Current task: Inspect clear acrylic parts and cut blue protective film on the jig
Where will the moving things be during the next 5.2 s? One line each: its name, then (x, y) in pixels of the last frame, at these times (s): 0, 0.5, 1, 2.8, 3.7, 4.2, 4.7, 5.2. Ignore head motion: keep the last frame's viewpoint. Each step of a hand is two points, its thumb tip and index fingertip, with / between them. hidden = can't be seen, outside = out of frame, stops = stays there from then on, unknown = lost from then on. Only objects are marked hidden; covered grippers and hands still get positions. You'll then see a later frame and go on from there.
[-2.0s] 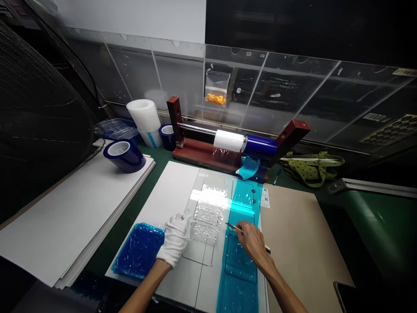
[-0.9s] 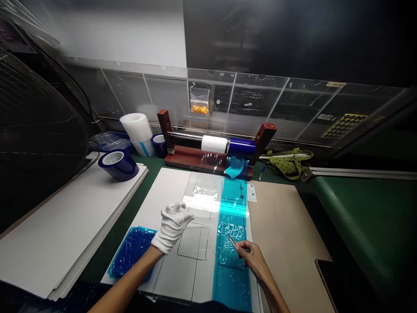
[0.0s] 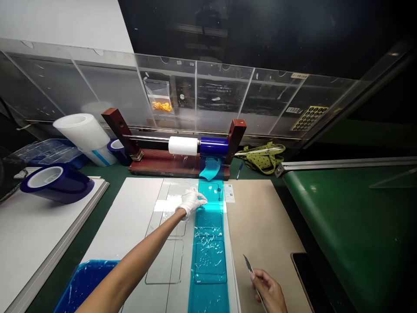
slim metal utility knife: (255, 282) (242, 290) (219, 269) outside (240, 253) (215, 225) (257, 240) (245, 266)
clear acrylic plate with wrinkled film: (198, 212) (210, 216) stops
blue protective film piece: (208, 299) (208, 299) (208, 299) hidden (87, 300) stops
right hand: (251, 272)/(249, 276) (230, 280)/(226, 286) (205, 271)/(203, 278) outside/(210, 308) (227, 245)/(224, 246) (205, 223)/(204, 230) (245, 233)/(243, 238) (234, 256)/(234, 261)

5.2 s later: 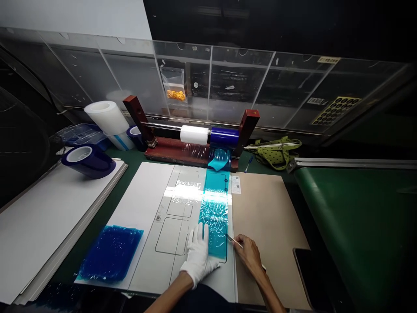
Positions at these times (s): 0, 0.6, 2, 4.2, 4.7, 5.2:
slim metal utility knife: (244, 251) (233, 292) (203, 225) (273, 257) stops
clear acrylic plate with wrinkled film: (215, 239) (202, 270) (110, 251) stops
left hand: (217, 263)/(206, 225) (194, 299)/(181, 250) (168, 216)/(164, 196) unknown
right hand: (235, 241)/(235, 246) (213, 279)/(220, 276) (201, 224)/(203, 222) outside outside unknown

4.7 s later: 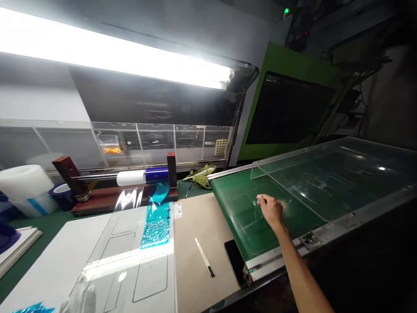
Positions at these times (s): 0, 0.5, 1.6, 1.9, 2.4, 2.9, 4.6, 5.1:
clear acrylic plate: (244, 211) (117, 153) outside outside (84, 231) (75, 291) (61, 311) outside
clear acrylic plate: (272, 197) (208, 145) (155, 117) (154, 121) (170, 214) (173, 249) (151, 256) (163, 270)
small clear plastic sprue: (257, 201) (172, 151) (27, 131) (40, 138) (133, 221) (132, 267) (101, 282) (113, 291)
right hand: (258, 196)/(255, 199) (181, 158)/(178, 149) (6, 164)/outside (9, 170)/outside (139, 222)/(137, 219) (142, 273)/(138, 267) (151, 286)/(122, 232) (162, 307)/(157, 239)

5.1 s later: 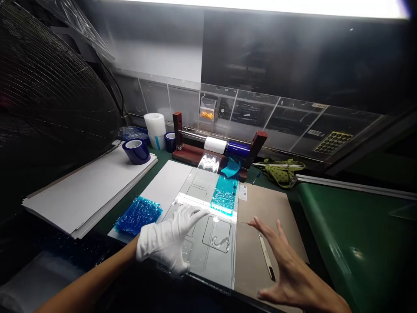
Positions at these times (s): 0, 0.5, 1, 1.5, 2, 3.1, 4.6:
slim metal utility knife: (267, 256) (267, 256) (267, 247) (295, 284) outside (325, 312) (276, 263)
clear acrylic plate: (192, 239) (195, 222) (190, 242) (233, 275) outside (246, 266) (178, 250)
clear acrylic plate: (255, 252) (246, 212) stops
left hand: (184, 270)/(210, 211) (206, 235)/(195, 200) (193, 262)/(196, 215) outside/(246, 232) outside/(286, 263) (262, 296)/(271, 235) (141, 267)/(159, 268)
right hand: (260, 290)/(261, 223) (240, 220)/(256, 196) (261, 231)/(264, 235) (285, 274)/(270, 272) outside (308, 286)/(299, 278) (188, 231)/(192, 207)

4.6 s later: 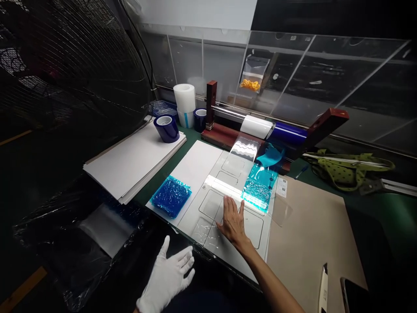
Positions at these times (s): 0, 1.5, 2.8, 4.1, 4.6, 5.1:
slim metal utility knife: (324, 290) (324, 290) (324, 290) (324, 290) (332, 284) outside
clear acrylic plate: (281, 211) (262, 264) (288, 275) (271, 267) (263, 263) (261, 285)
small clear plastic sprue: hidden (319, 289) outside hidden hidden hidden
left hand: (175, 244)/(190, 246) outside/(282, 230) outside/(363, 285) outside/(297, 261) outside/(300, 263) outside/(329, 266)
right hand: (218, 218)/(224, 197) (354, 300)/(331, 288) outside outside (341, 294)/(336, 289) outside/(330, 306)

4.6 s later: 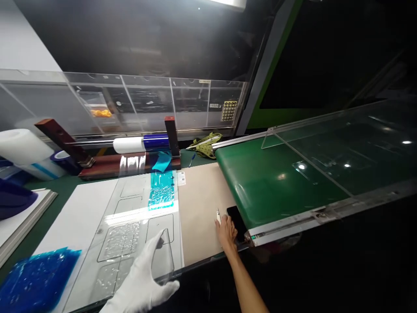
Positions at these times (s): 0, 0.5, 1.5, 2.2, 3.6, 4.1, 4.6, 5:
slim metal utility knife: (220, 221) (193, 247) (164, 253) (206, 228) (212, 220) stops
clear acrylic plate: (161, 254) (149, 276) (152, 272) (154, 249) hidden (167, 237) (161, 235) (157, 235)
left hand: (172, 277)/(160, 232) outside/(135, 225) outside/(143, 217) (139, 274)/(141, 211) (201, 244)/(197, 205) (173, 227)/(152, 199) unknown
right hand: (220, 223)/(220, 222) (181, 234)/(175, 244) outside/(148, 278) (180, 237)/(193, 236) (229, 233)/(232, 227) (175, 253)/(187, 215) (145, 241)/(146, 211) (134, 217)/(132, 193)

